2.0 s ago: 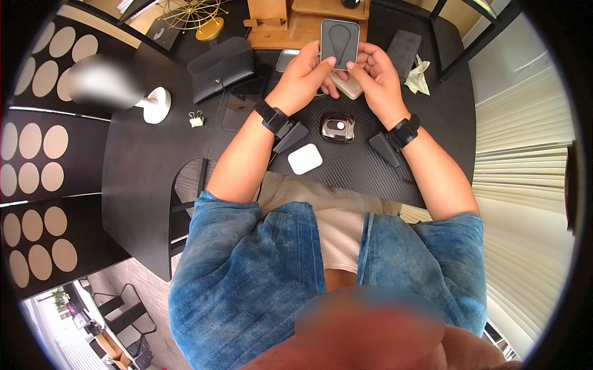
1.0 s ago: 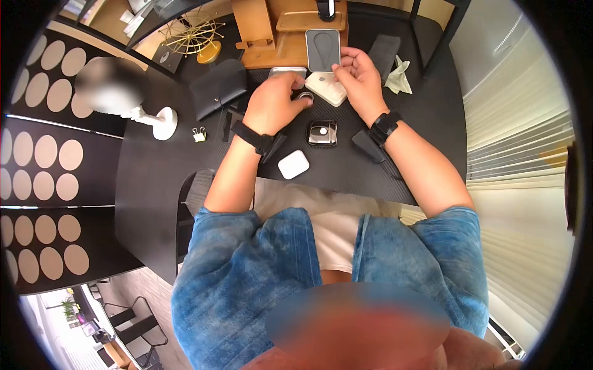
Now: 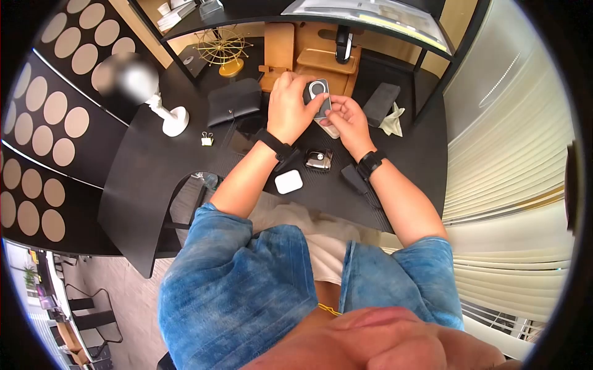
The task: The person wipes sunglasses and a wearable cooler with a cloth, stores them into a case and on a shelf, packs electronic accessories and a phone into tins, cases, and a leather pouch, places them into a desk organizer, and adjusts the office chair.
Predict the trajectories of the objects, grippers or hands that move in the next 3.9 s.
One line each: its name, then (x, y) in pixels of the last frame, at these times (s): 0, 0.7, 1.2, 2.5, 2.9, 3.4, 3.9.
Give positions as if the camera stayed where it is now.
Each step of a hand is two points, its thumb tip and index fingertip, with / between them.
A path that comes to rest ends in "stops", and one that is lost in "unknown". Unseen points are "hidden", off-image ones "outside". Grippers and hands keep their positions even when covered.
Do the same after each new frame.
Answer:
silver teardrop-shaped ring tool: (317, 92) (314, 97) (309, 99) (313, 101) (316, 104) stops
left hand: (322, 96)/(312, 82) (318, 105)/(302, 82) (320, 101)/(303, 84) (309, 101)/(306, 85) (314, 104)/(308, 88) (314, 111)/(312, 87) (317, 113)/(311, 89)

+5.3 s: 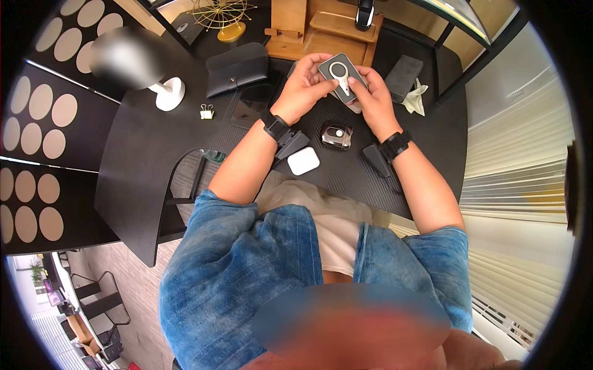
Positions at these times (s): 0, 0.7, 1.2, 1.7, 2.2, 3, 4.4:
left hand: (336, 83)/(332, 58) (336, 84)/(331, 57) (332, 82)/(330, 60) (335, 82)/(330, 58) (333, 79)/(329, 57) (330, 78)/(330, 57) (329, 72)/(329, 59)
right hand: (351, 79)/(348, 71) (351, 79)/(347, 71) (350, 79)/(346, 71) (349, 79)/(347, 71) (341, 86)/(346, 68) stops

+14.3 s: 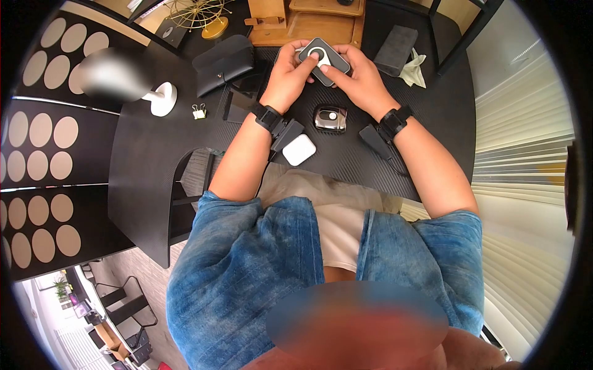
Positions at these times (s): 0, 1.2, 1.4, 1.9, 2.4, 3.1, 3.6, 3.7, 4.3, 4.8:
metal tin base with dark foam insert: (324, 62) (324, 61) (323, 62) (324, 61) (324, 62) (325, 62) (324, 63) (323, 64) (293, 44) (295, 45)
silver teardrop-shaped ring tool: (322, 59) (321, 58) (319, 59) (317, 62) (321, 60) (322, 59) (321, 59) (320, 60) (290, 44) (291, 44)
left hand: (317, 56)/(310, 46) (312, 53)/(310, 45) (311, 55)/(309, 44) (312, 57)/(310, 43) (317, 54)/(308, 43) (318, 57)/(310, 43) (316, 53)/(318, 45) (314, 51)/(318, 46) (278, 42)/(291, 40) (285, 44)/(289, 40)
right hand: (324, 68)/(330, 54) (325, 66)/(330, 53) (326, 64)/(329, 52) (328, 62)/(328, 53) (322, 72)/(330, 52) (326, 66)/(329, 52) (327, 66)/(328, 53) (327, 66)/(328, 54) (336, 60)/(342, 45) (331, 75)/(336, 51)

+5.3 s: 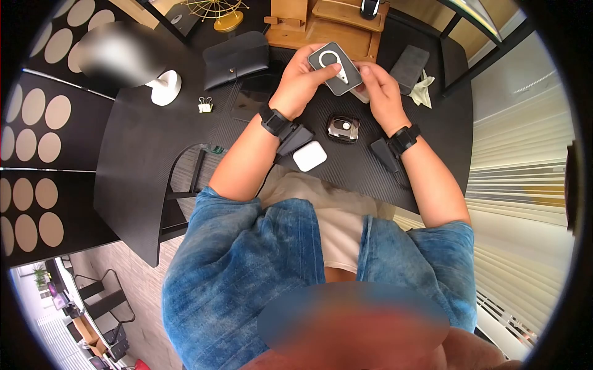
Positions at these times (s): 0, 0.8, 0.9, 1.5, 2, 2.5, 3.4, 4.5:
metal tin base with dark foam insert: (335, 68) (350, 62) (351, 64) (361, 57) (371, 52) (361, 60) (345, 68) (351, 57)
silver teardrop-shaped ring tool: (334, 65) (349, 58) (350, 60) (361, 53) (370, 48) (360, 54) hidden hidden
silver tin lid: hidden hidden hidden (310, 61) (318, 44) (339, 64) (343, 65) (351, 55)
left hand: (338, 65)/(334, 50) (331, 57)/(325, 50) (332, 60)/(325, 57) (333, 79)/(326, 70) (318, 56)/(317, 47) (309, 47)/(321, 41) (333, 58)/(329, 51) (345, 68)/(343, 60)
right hand: (362, 70)/(352, 67) (362, 67)/(359, 67) (365, 65)/(362, 66) (377, 60)/(370, 65) (385, 58)/(376, 61) (379, 60)/(369, 63) (365, 64)/(355, 66) (355, 70)/(354, 62)

